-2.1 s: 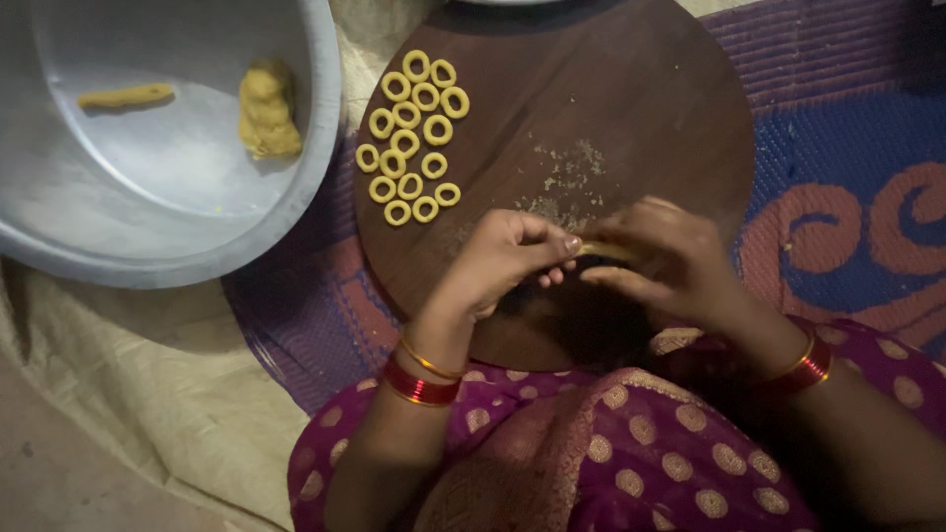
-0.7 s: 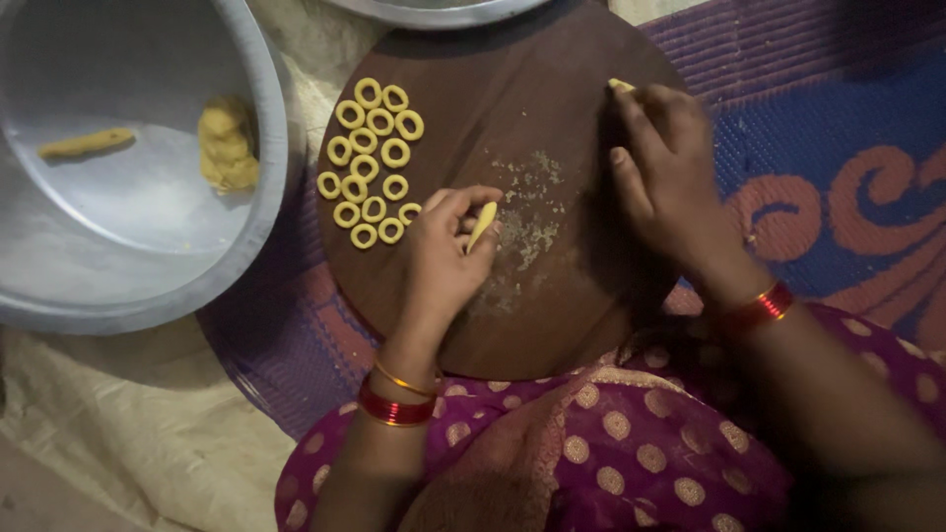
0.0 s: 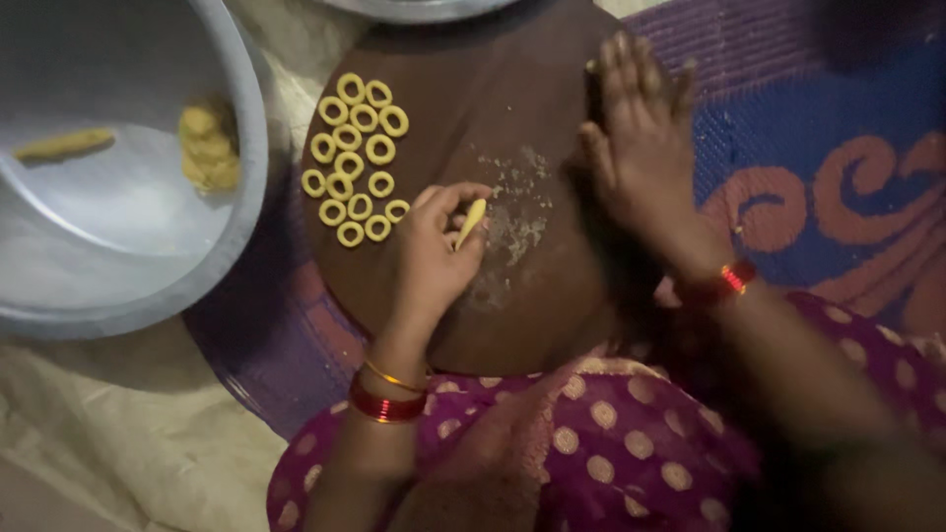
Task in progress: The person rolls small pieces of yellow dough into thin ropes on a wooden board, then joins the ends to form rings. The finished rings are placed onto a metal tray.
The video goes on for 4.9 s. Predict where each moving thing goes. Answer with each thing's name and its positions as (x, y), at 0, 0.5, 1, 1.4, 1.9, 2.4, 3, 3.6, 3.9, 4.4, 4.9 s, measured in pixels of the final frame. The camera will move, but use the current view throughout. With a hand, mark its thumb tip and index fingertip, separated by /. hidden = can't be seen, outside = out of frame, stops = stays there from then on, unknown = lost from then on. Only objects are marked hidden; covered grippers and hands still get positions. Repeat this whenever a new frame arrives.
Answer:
yellow dough piece (thin rope): (594, 66) (564, 90) (547, 76) (523, 97) (473, 221) (473, 221) (463, 216) (507, 264) hidden hidden hidden
short yellow dough log: (470, 222) (474, 221) (471, 220) (472, 209) (461, 216) (594, 70) (600, 82) stops
left hand: (484, 223)/(487, 193) (484, 224)/(489, 192) (485, 224)/(484, 192) (482, 218)/(478, 177) (437, 183)/(471, 173) (440, 186)/(441, 160) (313, 248)/(303, 265) (341, 249)/(325, 246) (342, 256)/(317, 230) (343, 253)/(323, 230) (327, 240)/(307, 216)
right hand: (582, 129)/(610, 56) (564, 144)/(588, 64) (536, 138)/(569, 57) (551, 134)/(536, 88) (523, 207)/(520, 177) (602, 114)/(598, 60) (485, 234)/(471, 211) (529, 258)/(507, 204) (464, 221)/(470, 142) (484, 315)/(491, 233) (469, 240)/(488, 154)

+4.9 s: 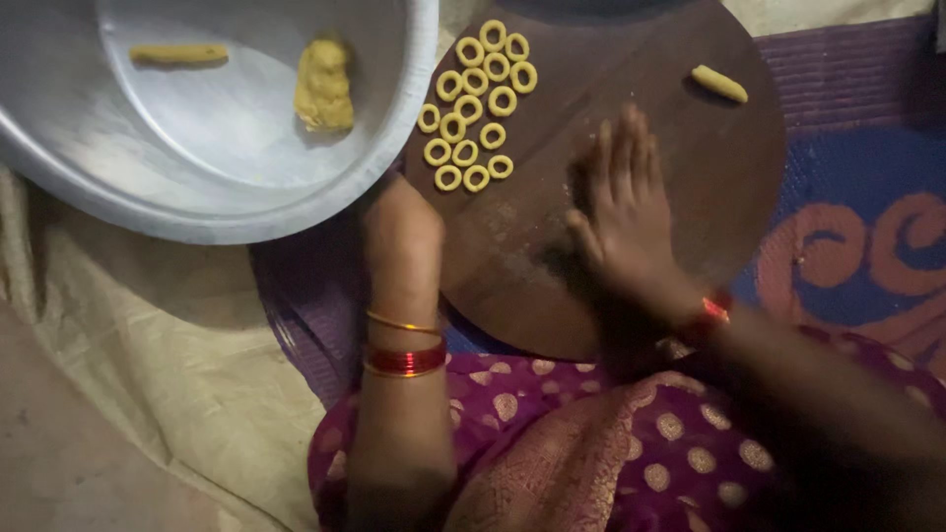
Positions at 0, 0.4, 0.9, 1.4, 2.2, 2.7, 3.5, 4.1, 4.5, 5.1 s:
yellow dough piece (thin rope): hidden hidden (599, 259) (585, 242) (560, 214) (624, 275) (640, 241) (679, 234) (690, 164) (656, 238)
left hand: (408, 189)/(389, 162) (429, 201)/(412, 191) (424, 193)/(409, 184) (428, 188)/(417, 186) (428, 190)/(425, 197) (426, 190)/(424, 193) (430, 195)/(431, 202) (427, 186)/(424, 193) (431, 192)/(432, 197) (429, 193)/(430, 198)
right hand: (570, 208)/(611, 124) (569, 98)/(607, 27) (596, 304)/(621, 228) (555, 144)/(592, 52) (517, 166)/(535, 73) (655, 268)/(638, 240) (613, 253)/(660, 170) (572, 254)/(619, 165) (564, 104)/(617, 14) (548, 282)/(568, 202)

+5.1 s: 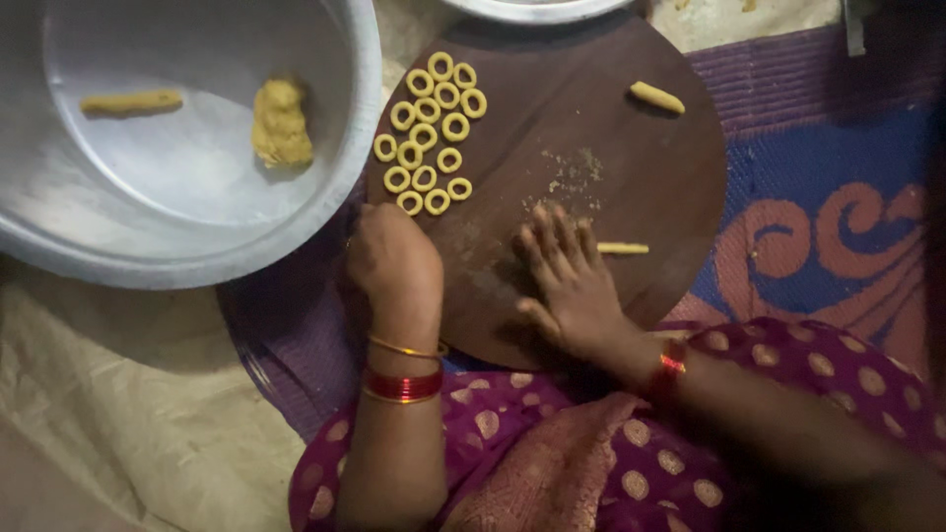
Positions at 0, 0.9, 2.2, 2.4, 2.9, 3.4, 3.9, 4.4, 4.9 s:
yellow dough piece (thin rope): (603, 248) (587, 251) (568, 185) (583, 238) (574, 221) (600, 262) (607, 252) (612, 253) (568, 235)
right hand: (511, 297)/(523, 220) (537, 299)/(556, 218) (555, 133)/(586, 49) (577, 242)/(613, 160) (579, 169)/(609, 93) (623, 271)/(642, 196) (633, 218)/(658, 163) (655, 235)/(675, 221) (617, 264)/(615, 248)

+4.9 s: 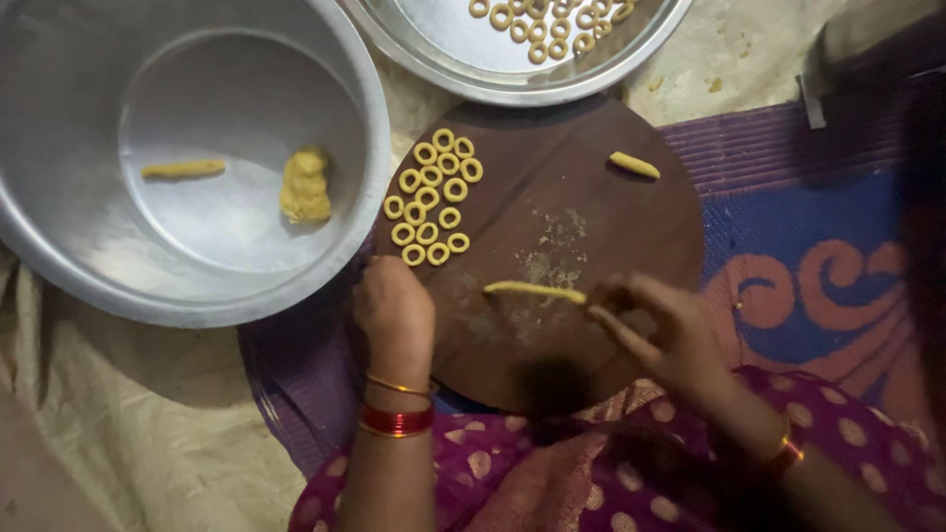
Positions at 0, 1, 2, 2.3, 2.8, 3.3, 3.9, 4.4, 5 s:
yellow dough piece (thin rope): (550, 291) (569, 240) (559, 274) (563, 303) (557, 265) (574, 297) (577, 313) (591, 248) (577, 311)
right hand: (595, 317)/(591, 303) (455, 237)/(468, 161) (509, 269)/(529, 194) (559, 342)/(578, 271) (556, 239)/(565, 173) (541, 323)/(542, 258) (556, 365)/(562, 290) (479, 224)/(500, 149) (469, 345)/(471, 271)

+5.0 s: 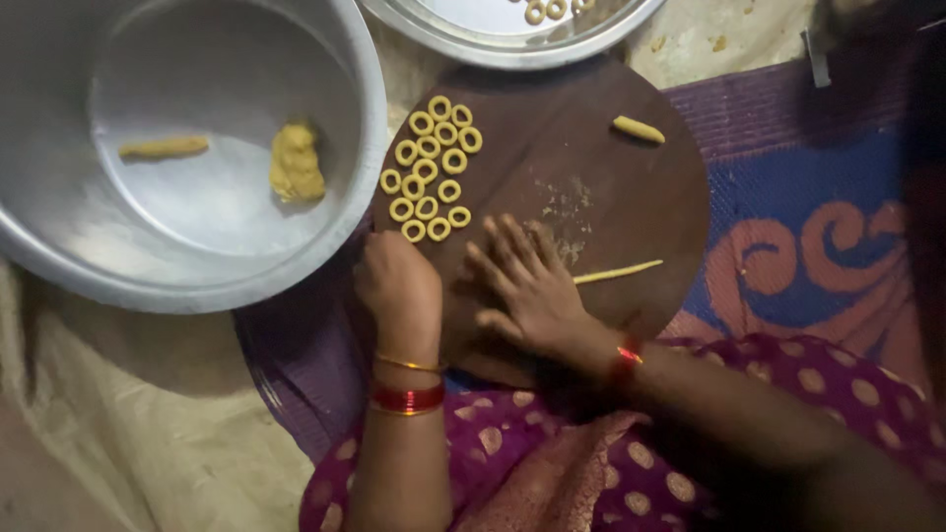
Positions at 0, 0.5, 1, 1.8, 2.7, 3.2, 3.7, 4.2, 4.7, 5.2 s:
yellow dough piece (thin rope): (584, 279) (579, 287) (573, 248) (562, 272) (561, 228) (579, 282) (570, 220) (585, 273) (584, 268) (568, 246)
right hand: (473, 317)/(473, 240) (469, 337)/(487, 250) (510, 234)/(525, 165) (565, 234)/(574, 173) (568, 173)/(581, 110) (586, 309)/(591, 245) (510, 189)/(511, 125) (495, 311)/(488, 249) (486, 319)/(482, 246) (444, 251)/(446, 182)

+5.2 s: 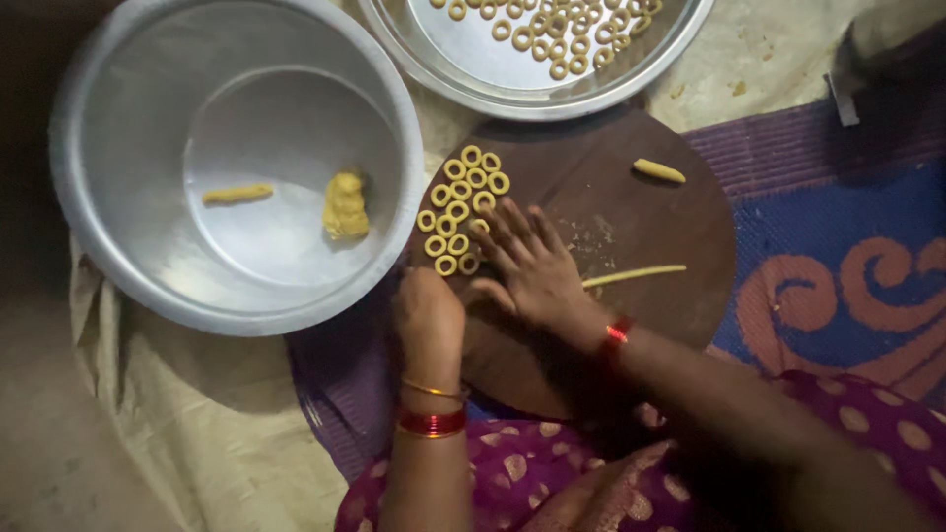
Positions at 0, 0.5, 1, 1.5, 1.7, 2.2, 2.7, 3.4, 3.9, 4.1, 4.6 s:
yellow dough piece (thin rope): (591, 282) (596, 318) (594, 321) (588, 277) (589, 282) (582, 304) (596, 323) (601, 323) (619, 272) (617, 288) (599, 328)
left hand: (435, 279)/(437, 290) (434, 280)/(428, 283) (440, 281)/(436, 288) (527, 255)/(542, 185) (525, 263)/(527, 185) (504, 260)/(521, 184) (502, 268)/(525, 187) (500, 266)/(522, 189) (531, 255)/(523, 180) (516, 245)/(515, 177) (511, 251)/(514, 180)
right hand: (475, 287)/(478, 224) (494, 363)/(487, 300) (493, 378)/(482, 318) (543, 247)/(560, 187) (538, 274)/(556, 203) (577, 275)/(579, 220) (612, 339)/(616, 280) (631, 312)/(637, 254) (518, 264)/(529, 199) (514, 303)/(517, 238) (595, 317)/(586, 265)

